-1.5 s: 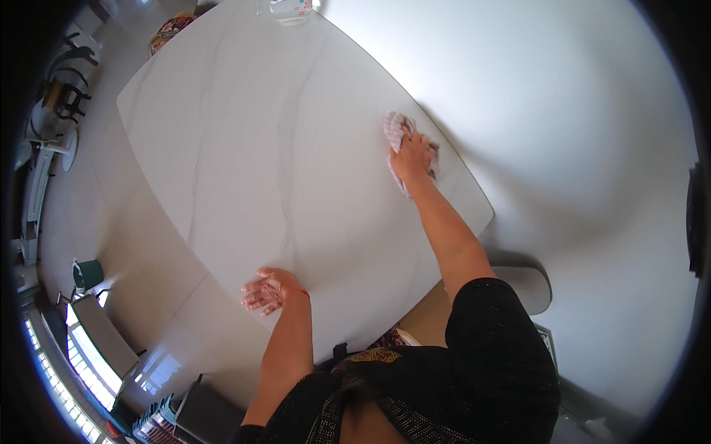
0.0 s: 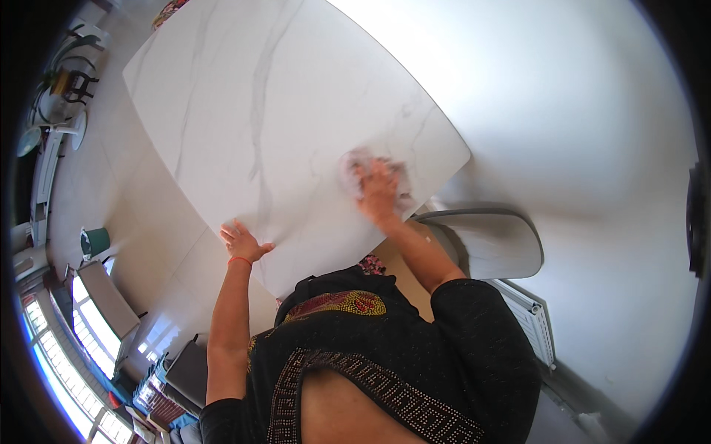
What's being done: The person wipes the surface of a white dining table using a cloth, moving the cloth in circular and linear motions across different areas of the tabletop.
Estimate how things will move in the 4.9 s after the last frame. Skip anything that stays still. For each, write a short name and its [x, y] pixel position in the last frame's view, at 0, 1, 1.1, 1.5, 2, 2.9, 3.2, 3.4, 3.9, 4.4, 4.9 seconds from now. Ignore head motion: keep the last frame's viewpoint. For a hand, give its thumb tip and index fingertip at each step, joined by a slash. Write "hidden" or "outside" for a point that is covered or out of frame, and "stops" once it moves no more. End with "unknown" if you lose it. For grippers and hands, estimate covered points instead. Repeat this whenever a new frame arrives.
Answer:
pink cleaning cloth: [377, 180] [347, 218] [376, 191] [404, 107] [277, 196] [318, 222] [305, 251] [357, 216] [391, 199] [339, 239] [298, 260]
left hand: [272, 248]/[234, 221] [275, 252]/[235, 222] [277, 252]/[236, 222] [278, 251]/[237, 221] [281, 246]/[240, 216] [230, 308]/[221, 304] [233, 314]/[227, 311] [229, 313]/[225, 309] [250, 352]/[245, 352] [254, 325]/[246, 318] [250, 348]/[249, 348]
right hand: [357, 197]/[359, 168] [341, 236]/[326, 224] [370, 205]/[363, 185] [391, 98]/[400, 86] [269, 217]/[254, 200] [302, 232]/[301, 209] [296, 264]/[287, 244] [345, 220]/[351, 198] [373, 199]/[383, 180] [332, 247]/[324, 233] [294, 272]/[280, 255]

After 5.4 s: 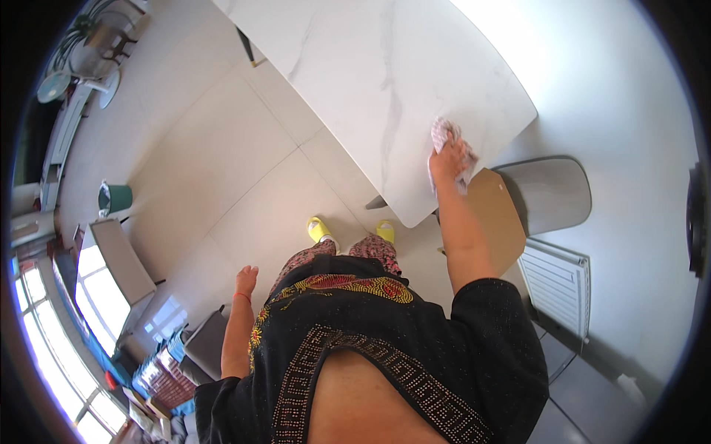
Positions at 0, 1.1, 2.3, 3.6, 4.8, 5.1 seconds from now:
pink cleaning cloth: [451, 153] [464, 93] [362, 37] [365, 52] [293, 18] [271, 12]
left hand: [255, 265]/[252, 270] [315, 116]/[302, 84] [282, 65]/[278, 37] [338, 50]/[343, 20] [308, 38]/[310, 16] [291, 12]/[274, 3]
right hand: [434, 149]/[450, 134] [440, 98]/[455, 85] [344, 39]/[349, 28] [420, 103]/[429, 122] [399, 149]/[422, 162] [408, 154]/[412, 176]

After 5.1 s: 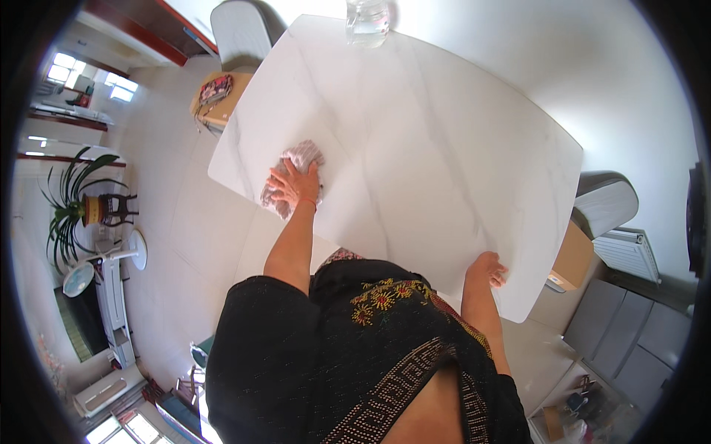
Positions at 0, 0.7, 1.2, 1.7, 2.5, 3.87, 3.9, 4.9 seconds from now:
pink cleaning cloth: [293, 178] [327, 115] [400, 72] [499, 152] [387, 90] [374, 115] [379, 110] [445, 195]
left hand: [314, 166]/[284, 160] [346, 104]/[320, 100] [422, 68]/[399, 56] [510, 179]/[515, 156] [407, 89]/[388, 74] [395, 115]/[374, 100] [398, 108]/[375, 94] [456, 220]/[466, 201]

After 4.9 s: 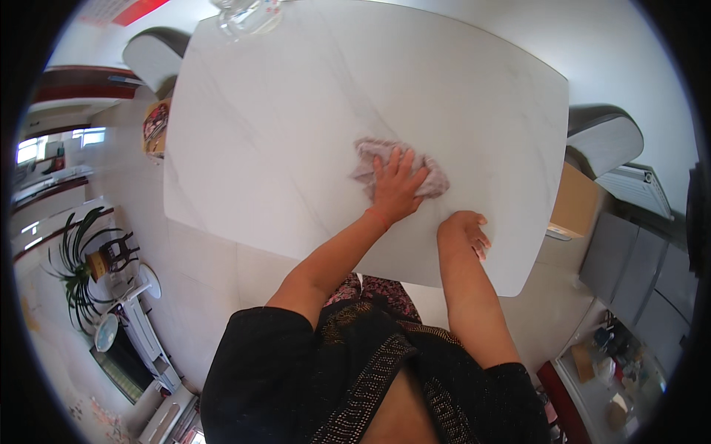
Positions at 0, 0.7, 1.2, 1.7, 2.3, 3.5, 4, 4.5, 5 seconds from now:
pink cleaning cloth: [399, 171] [292, 193] [233, 166] [208, 136] [216, 177] [227, 166] [280, 81] [317, 24] [275, 97]
left hand: [419, 195]/[426, 173] [315, 209]/[286, 179] [248, 175]/[228, 156] [219, 138]/[204, 128] [229, 190]/[214, 166] [252, 167]/[231, 144] [298, 86]/[284, 62] [336, 23]/[319, 7] [291, 109]/[283, 80]
right hand: [483, 219]/[491, 241] [438, 245]/[467, 234] [449, 227]/[478, 237] [398, 218]/[443, 213] [348, 240]/[391, 221] unknown

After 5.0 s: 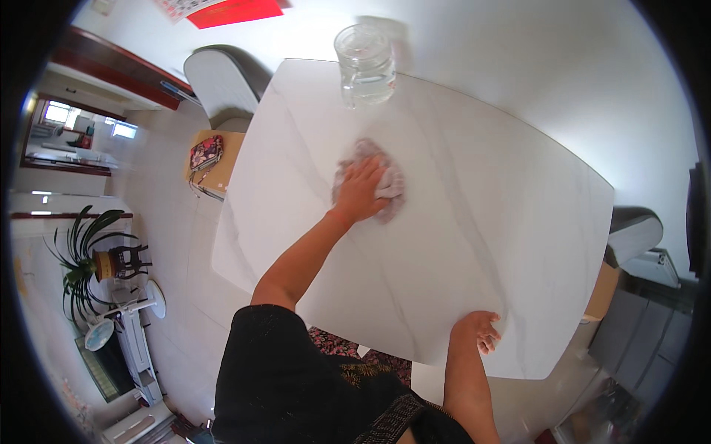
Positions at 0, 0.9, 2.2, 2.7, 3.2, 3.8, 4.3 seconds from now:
pink cleaning cloth: [370, 181] [314, 142] [417, 177] [344, 281] [265, 265] [335, 271] [239, 257]
left hand: [384, 198]/[381, 165] [334, 143]/[315, 123] [436, 194]/[433, 161] [360, 296]/[353, 268] [287, 259]/[260, 246] [349, 292]/[347, 262] [256, 247]/[232, 243]

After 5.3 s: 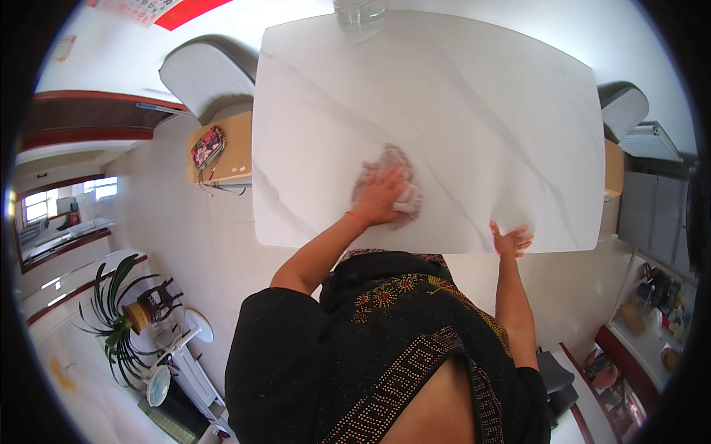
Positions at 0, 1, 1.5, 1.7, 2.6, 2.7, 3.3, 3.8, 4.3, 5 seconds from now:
pink cleaning cloth: [388, 186] [437, 173] [294, 124] [365, 119] [318, 205] [377, 202] [359, 201] [469, 216] [547, 222] [479, 187]
left hand: [401, 212]/[404, 179] [439, 199]/[455, 170] [320, 113]/[290, 109] [384, 120]/[358, 101] [342, 197]/[310, 193] [396, 203]/[370, 183] [384, 201]/[356, 184] [481, 228]/[472, 200] [547, 243]/[558, 221] [493, 196]/[481, 170]

